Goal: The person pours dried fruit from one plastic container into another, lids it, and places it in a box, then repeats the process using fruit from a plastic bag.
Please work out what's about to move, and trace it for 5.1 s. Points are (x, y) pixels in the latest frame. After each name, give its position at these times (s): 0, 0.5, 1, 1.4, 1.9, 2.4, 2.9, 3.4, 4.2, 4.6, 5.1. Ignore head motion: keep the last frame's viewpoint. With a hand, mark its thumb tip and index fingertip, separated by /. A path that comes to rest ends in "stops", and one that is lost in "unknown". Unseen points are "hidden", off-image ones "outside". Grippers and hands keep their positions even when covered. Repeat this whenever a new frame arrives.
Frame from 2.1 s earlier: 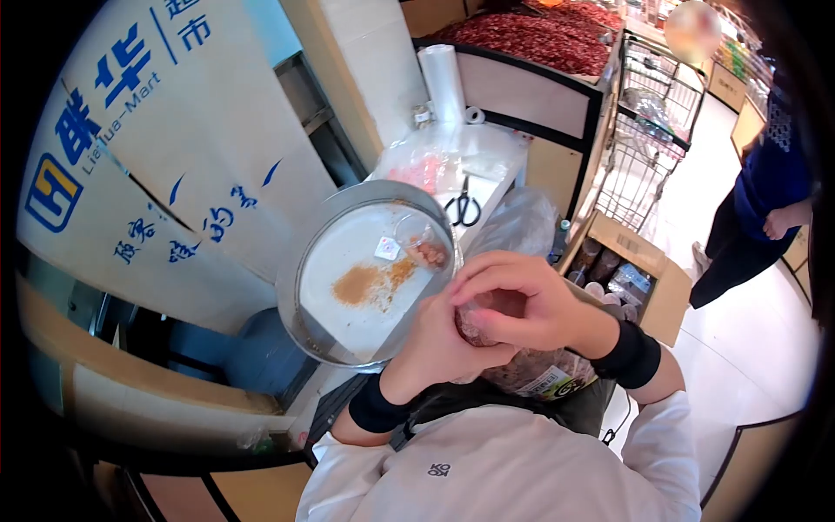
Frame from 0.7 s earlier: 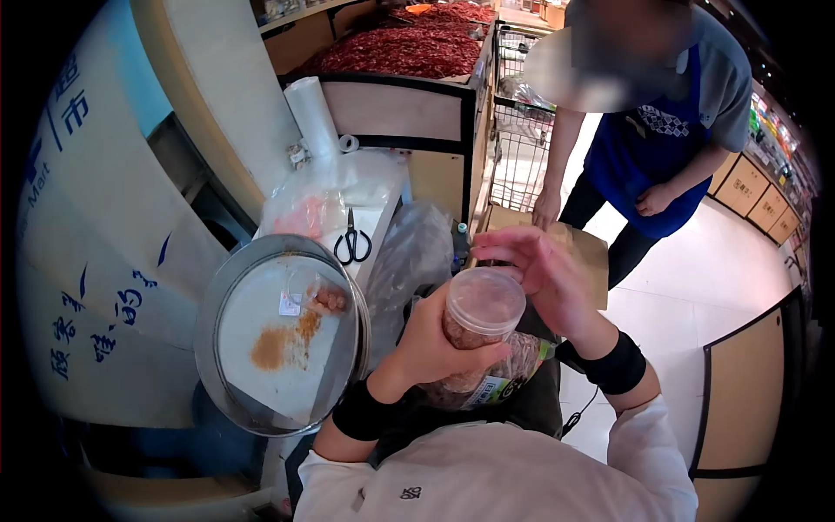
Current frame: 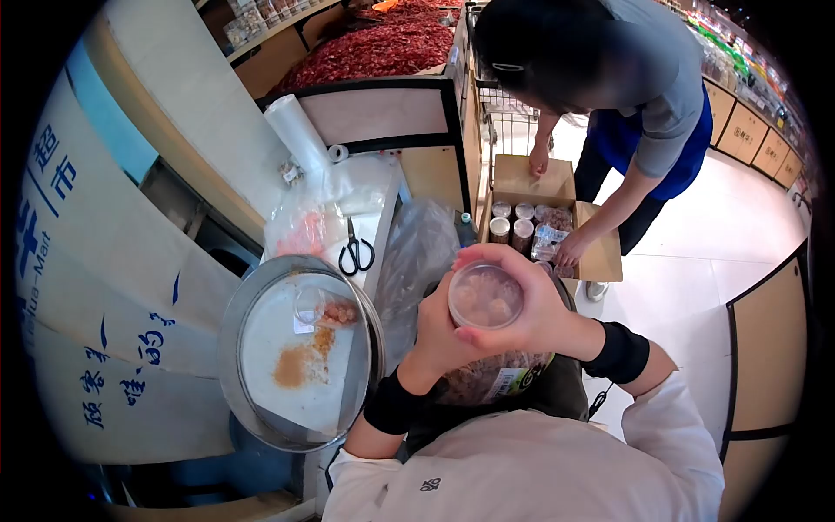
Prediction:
clear lidded jar of dried fruit: (485, 300) (489, 268) (520, 245) (481, 261) (487, 280) (492, 301) (519, 371) (516, 408) (521, 285) (537, 313) (548, 290)
left hand: (507, 324)/(477, 264) (514, 265)/(475, 228) (447, 255)/(431, 230) (426, 267)/(452, 248) (420, 289)/(467, 262) (508, 324)/(456, 265) (527, 394)/(498, 330) (511, 439)/(536, 380) (537, 312)/(497, 253) (550, 366)/(532, 287) (556, 329)/(532, 260)
right hand: (466, 338)/(461, 251) (476, 244)/(467, 210) (568, 175)/(522, 153) (524, 213)/(476, 165) (519, 265)/(454, 195) (461, 337)/(441, 260) (499, 416)/(476, 348) (528, 453)/(479, 411) (503, 270)/(501, 241) (549, 350)/(505, 281) (530, 316)/(524, 210)

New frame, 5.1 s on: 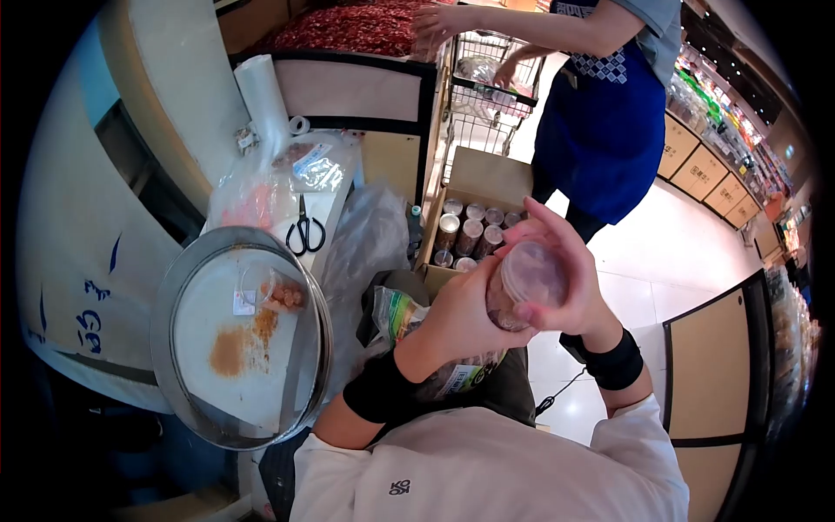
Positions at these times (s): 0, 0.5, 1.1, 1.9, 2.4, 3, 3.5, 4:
clear lidded jar of dried fruit: (524, 287) (507, 241) (508, 211) (509, 230) (494, 233) stops
printed plastic bag of dried fruit: (444, 352) (444, 352) (444, 352) (440, 342) (441, 341) (443, 345) (440, 369) (441, 373)
left hand: (532, 325)/(511, 256) (480, 256)/(459, 227) (357, 304)/(355, 296) (354, 342)/(356, 346) (345, 346)/(349, 351) (372, 367)/(352, 349) (405, 395)/(366, 349) (393, 389)/(362, 354)
right hand: (519, 310)/(522, 204) (548, 196)/(532, 189) (534, 204)/(515, 218) (511, 227)/(525, 214) (485, 258)/(490, 239) (457, 256)/(459, 251) (448, 265)/(444, 257) (442, 265)/(443, 259)

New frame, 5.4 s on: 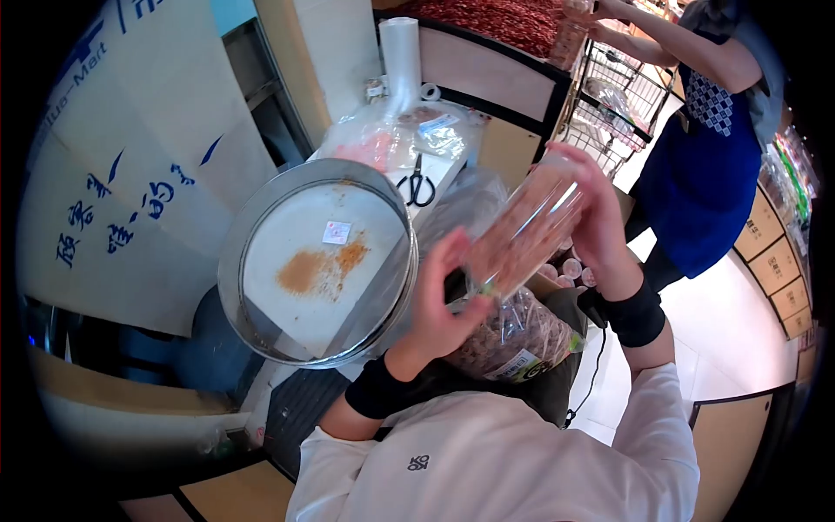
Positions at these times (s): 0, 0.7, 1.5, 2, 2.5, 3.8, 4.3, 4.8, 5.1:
clear lidded jar of dried fruit: (524, 228) (513, 266) (292, 277) (281, 285) (274, 289) (276, 290) (279, 288) (267, 289) (271, 287)
printed plastic bag of dried fruit: (511, 339) (511, 339) (511, 339) (470, 323) (481, 321) stops
left hand: (495, 302)/(453, 226) (312, 388)/(326, 289) (334, 291)/(290, 261) (307, 291)/(260, 271) (305, 286)/(257, 270) (302, 290)/(255, 271) (299, 290)/(255, 267) (275, 284)/(236, 275) (259, 278)/(246, 276)
right hand: (579, 164)/(551, 148) (593, 227)/(555, 168) (473, 277)/(478, 225) (486, 274)/(486, 261) (492, 281)/(491, 275) (507, 291)/(504, 289) stops

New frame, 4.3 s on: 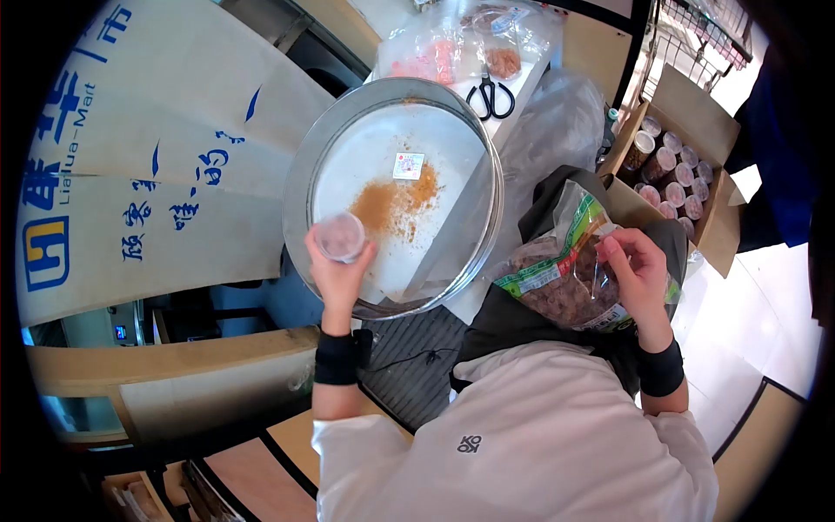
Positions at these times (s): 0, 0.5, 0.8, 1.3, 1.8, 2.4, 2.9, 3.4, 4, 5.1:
clear lidded jar of dried fruit: (342, 238) (329, 240) (333, 237) (343, 236) (330, 229) (329, 225) (328, 236) (322, 239) (329, 228) (326, 225)
left hand: (364, 236)/(311, 221) (337, 234)/(293, 231) (318, 231)/(306, 229) (337, 222)/(317, 221) (346, 220)/(311, 207) (347, 225)/(305, 211) (351, 232)/(311, 219) (310, 232)/(285, 221) (349, 229)/(323, 214) (351, 228)/(318, 216)

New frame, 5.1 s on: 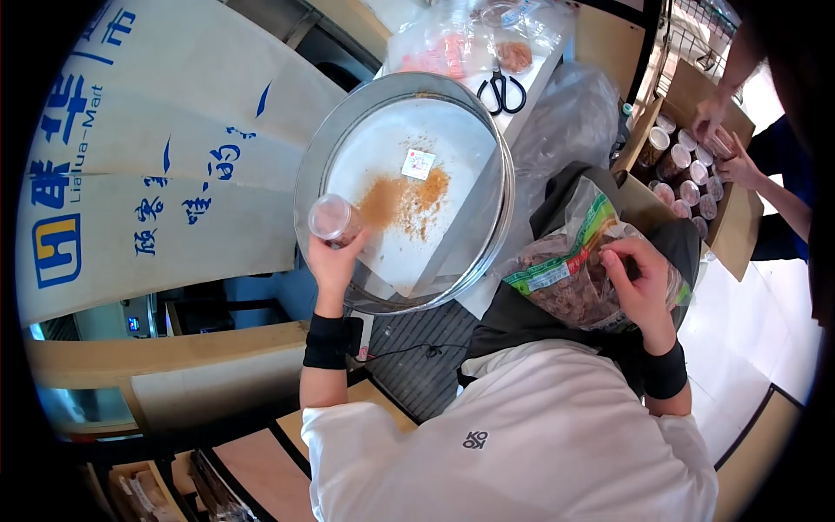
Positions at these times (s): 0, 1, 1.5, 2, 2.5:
clear lidded jar of dried fruit: (335, 221) (337, 181) (339, 184) (339, 184) (339, 241)
left hand: (360, 223)/(328, 211) (363, 192)/(333, 169) (371, 192)/(342, 170) (363, 192)/(339, 175) (360, 243)/(340, 231)

